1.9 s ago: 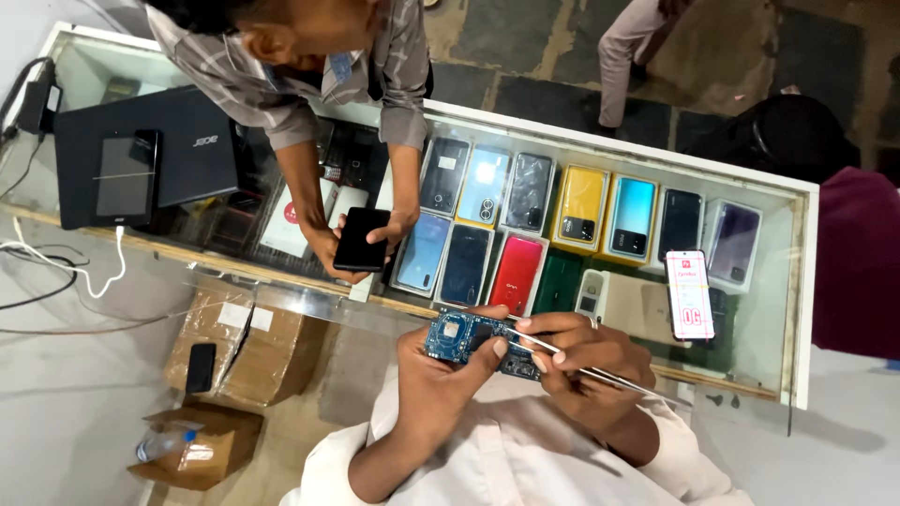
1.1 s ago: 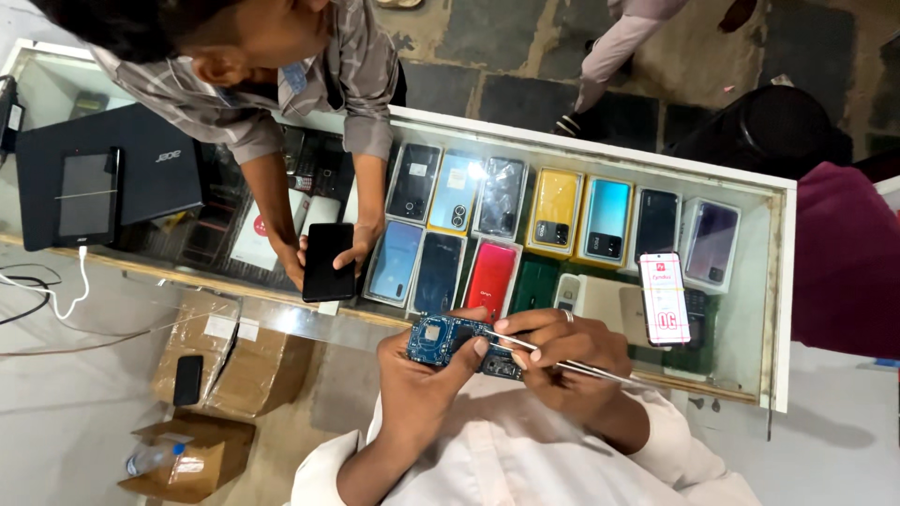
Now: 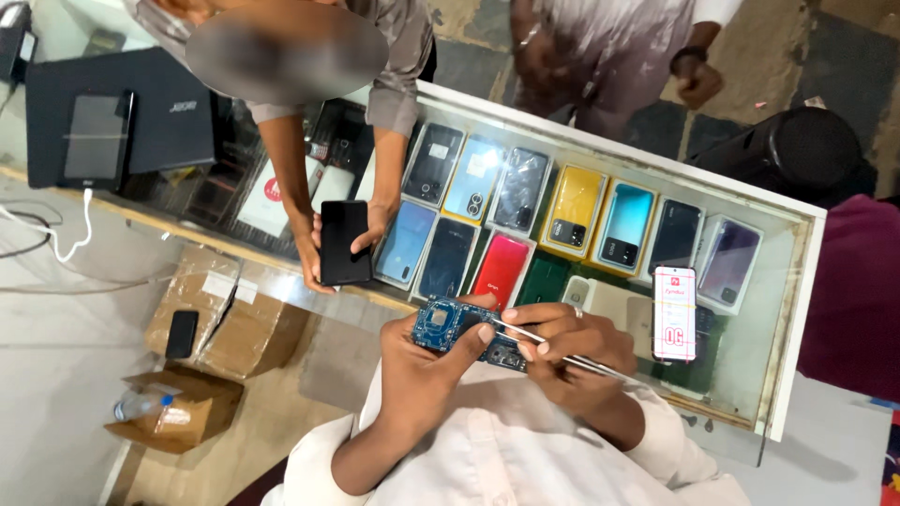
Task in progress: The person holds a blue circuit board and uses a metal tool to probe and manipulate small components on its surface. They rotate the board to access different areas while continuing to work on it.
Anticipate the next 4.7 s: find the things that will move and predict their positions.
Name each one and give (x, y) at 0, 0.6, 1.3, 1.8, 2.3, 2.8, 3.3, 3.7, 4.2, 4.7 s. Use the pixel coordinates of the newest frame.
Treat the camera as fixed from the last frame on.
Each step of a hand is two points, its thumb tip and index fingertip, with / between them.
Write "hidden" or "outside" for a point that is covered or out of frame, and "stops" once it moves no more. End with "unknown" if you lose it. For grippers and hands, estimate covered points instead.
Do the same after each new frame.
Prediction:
blue circuit board: (470, 335) (504, 352) (496, 349) (501, 350) (498, 352) (494, 345) (490, 339) (483, 339) (478, 334) (475, 328)
metal tweezers: (579, 360) (633, 387) (614, 404) (614, 408) (608, 404) (604, 394) (601, 389) (596, 387) (589, 379) (584, 374)
left hand: (489, 328)/(490, 303) (516, 359)/(521, 320) (509, 352)/(518, 321) (514, 353)/(522, 323) (512, 354)/(518, 322) (509, 346)/(513, 315) (504, 342)/(508, 312) (500, 341)/(504, 310) (494, 336)/(499, 305) (489, 329)/(494, 299)
right hand: (522, 335)/(547, 338) (576, 361)/(611, 358) (550, 362)/(583, 371) (553, 364)/(585, 373) (554, 360)/(585, 372) (546, 353)/(577, 361) (541, 347)/(570, 355) (538, 347)/(568, 357) (528, 344)/(559, 349) (526, 334)/(554, 340)

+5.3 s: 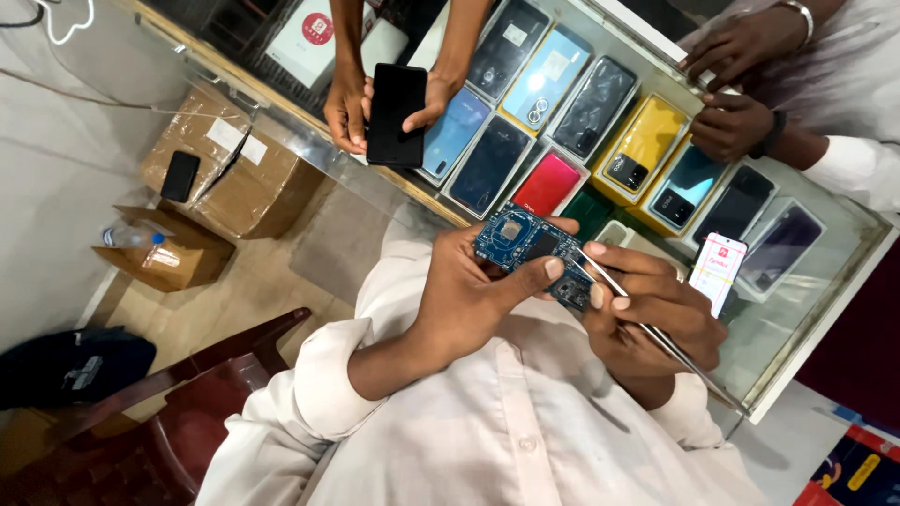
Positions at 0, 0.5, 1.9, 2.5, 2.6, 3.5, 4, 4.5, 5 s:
blue circuit board: (537, 257) (528, 257) (546, 267) (541, 266) (541, 267) (545, 269) stops
metal tweezers: (658, 333) (648, 331) (669, 351) (668, 350) (667, 349) (670, 352) stops
left hand: (558, 261)/(566, 231) (548, 259)/(558, 226) (566, 270)/(576, 237) (560, 271)/(572, 241) (560, 270)/(571, 239) (566, 273)/(577, 240) stops
right hand: (597, 275)/(629, 290) (591, 272)/(620, 288) (607, 285)/(640, 306) (597, 286)/(632, 305) (599, 285)/(632, 303) (602, 290)/(638, 310) (603, 292)/(640, 312) (605, 298)/(641, 315) (599, 299)/(634, 315)

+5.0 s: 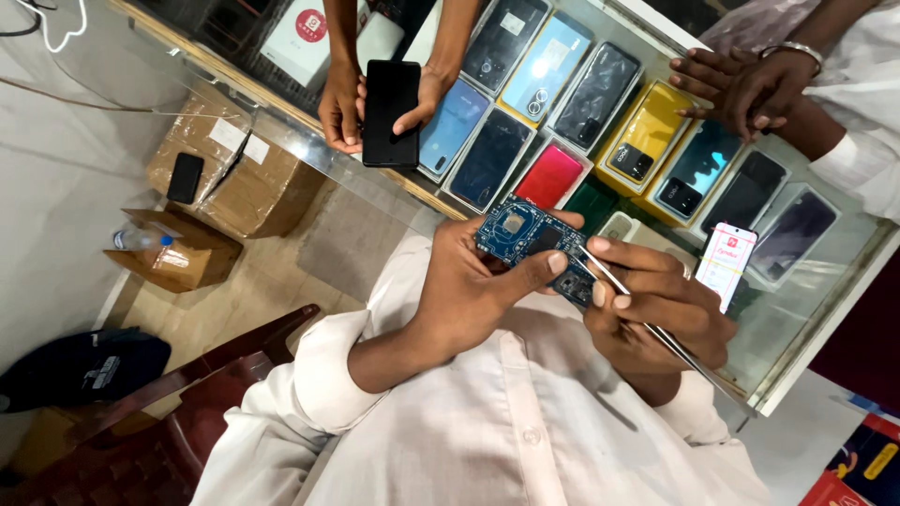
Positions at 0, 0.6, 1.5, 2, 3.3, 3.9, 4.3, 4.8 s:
blue circuit board: (540, 252) (543, 251) (544, 255) (544, 251) (543, 249) (548, 254) (565, 269) (632, 303)
metal tweezers: (662, 333) (661, 335) (664, 338) (663, 334) (665, 331) (683, 311) (726, 299) (749, 337)
left hand: (560, 254)/(571, 221) (562, 258)/(573, 224) (566, 259)/(575, 226) (565, 256)/(574, 223) (562, 254)/(571, 223) (566, 256)/(574, 226) (574, 270)/(579, 242) (647, 307)/(650, 281)
right hand: (595, 276)/(630, 292) (596, 275)/(634, 291) (595, 277)/(633, 294) (594, 276)/(630, 288) (595, 273)/(631, 286) (623, 271)/(662, 281) (684, 258)/(703, 271) (738, 287)/(748, 300)

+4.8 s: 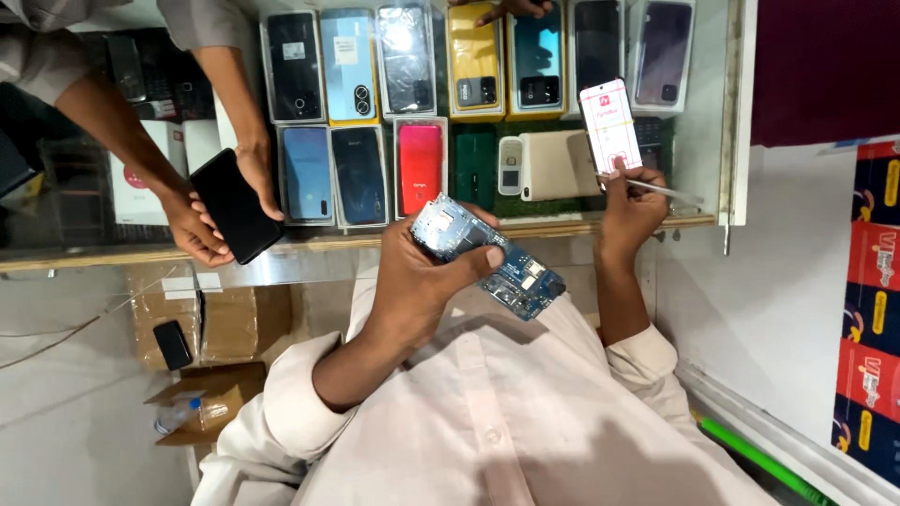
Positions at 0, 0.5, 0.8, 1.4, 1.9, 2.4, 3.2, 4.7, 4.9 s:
blue circuit board: (487, 259) (495, 325) (490, 349) (396, 330) (365, 303) (388, 321) (301, 402) (316, 284) (331, 263)
metal tweezers: (651, 188) (617, 177) (632, 169) (533, 172) (497, 192) (427, 319) (483, 310) (500, 267) (509, 262)
left hand: (497, 255)/(491, 229) (511, 337)/(515, 318) (499, 360)/(506, 343) (396, 331)/(412, 319) (383, 278)/(386, 278) (405, 299)/(410, 281) (313, 387)/(332, 385) (322, 281)/(326, 230) (340, 267)/(342, 215)
right hand: (616, 152)/(631, 158) (581, 153)/(593, 156) (598, 140)/(613, 148) (497, 166)/(508, 165) (451, 194)/(468, 191) (373, 321)/(390, 318) (431, 277)/(454, 275) (456, 256)/(475, 239) (460, 254)/(476, 237)

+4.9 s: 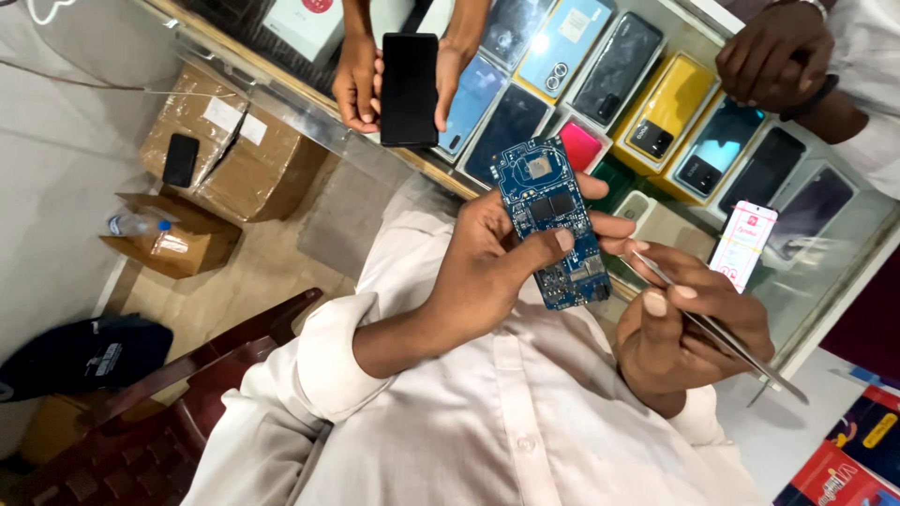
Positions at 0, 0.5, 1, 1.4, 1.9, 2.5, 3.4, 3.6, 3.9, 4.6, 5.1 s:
blue circuit board: (553, 222) (602, 189) (601, 179) (575, 170) (571, 182) (567, 198) (576, 230) (583, 233) (593, 225) (602, 210) (592, 218)
metal tweezers: (717, 329) (703, 292) (693, 280) (666, 261) (655, 274) (652, 289) (741, 337) (676, 334) (717, 322) (712, 300) (676, 311)
left hand: (569, 232)/(595, 188) (616, 202)/(648, 158) (619, 193)/(650, 145) (591, 183)/(617, 132) (588, 194)/(617, 149) (583, 211)/(614, 166) (577, 248)/(592, 199) (579, 247)/(599, 216) (580, 239)/(612, 192) (593, 223)/(606, 176) (587, 246)/(595, 205)
right hand: (667, 291)/(690, 286) (652, 235)/(671, 240) (639, 215)/(657, 226) (614, 196)/(631, 204) (606, 210)/(620, 223) (603, 220)/(612, 232) (688, 283)/(712, 283) (625, 276)/(638, 288) (667, 269)/(680, 273) (638, 248)/(663, 252) (619, 249)/(646, 262)

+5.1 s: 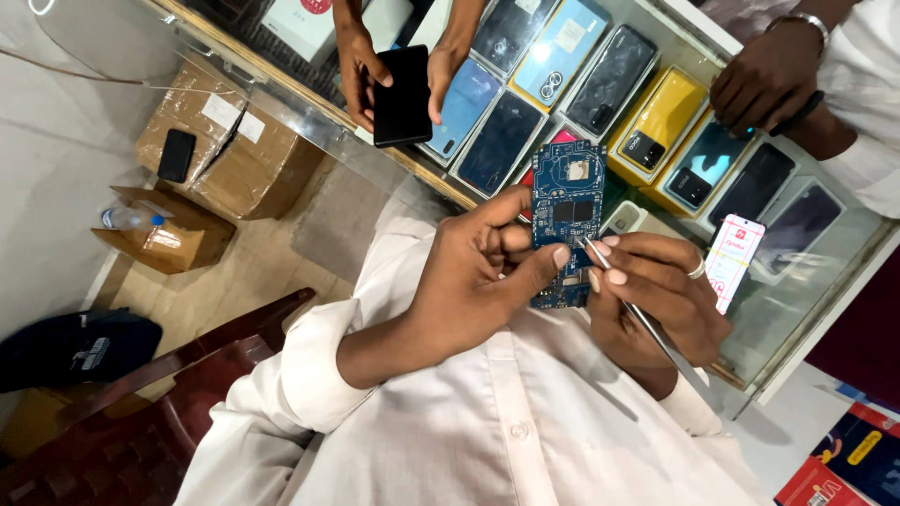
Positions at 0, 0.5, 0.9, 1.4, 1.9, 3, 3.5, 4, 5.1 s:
blue circuit board: (567, 225) (566, 218) (567, 219) (557, 220) (549, 223) (646, 247) (675, 241) (568, 249) (617, 206)
metal tweezers: (648, 322) (646, 317) (645, 318) (633, 307) (627, 306) (713, 346) (820, 307) hidden (799, 309)
left hand: (561, 253)/(571, 212) (564, 242)/(575, 197) (566, 240)/(574, 204) (560, 240)/(562, 218) (551, 242)/(558, 211) (644, 266)/(659, 236) (669, 262)/(688, 217) (572, 269)/(577, 217) (613, 234)/(616, 209)
right hand: (595, 257)/(619, 271) (596, 246)/(609, 260) (592, 251)/(606, 262) (583, 243)/(596, 252) (576, 246)/(589, 256) (663, 272)/(682, 287) (792, 268)/(812, 272) outside (737, 264)/(762, 265)

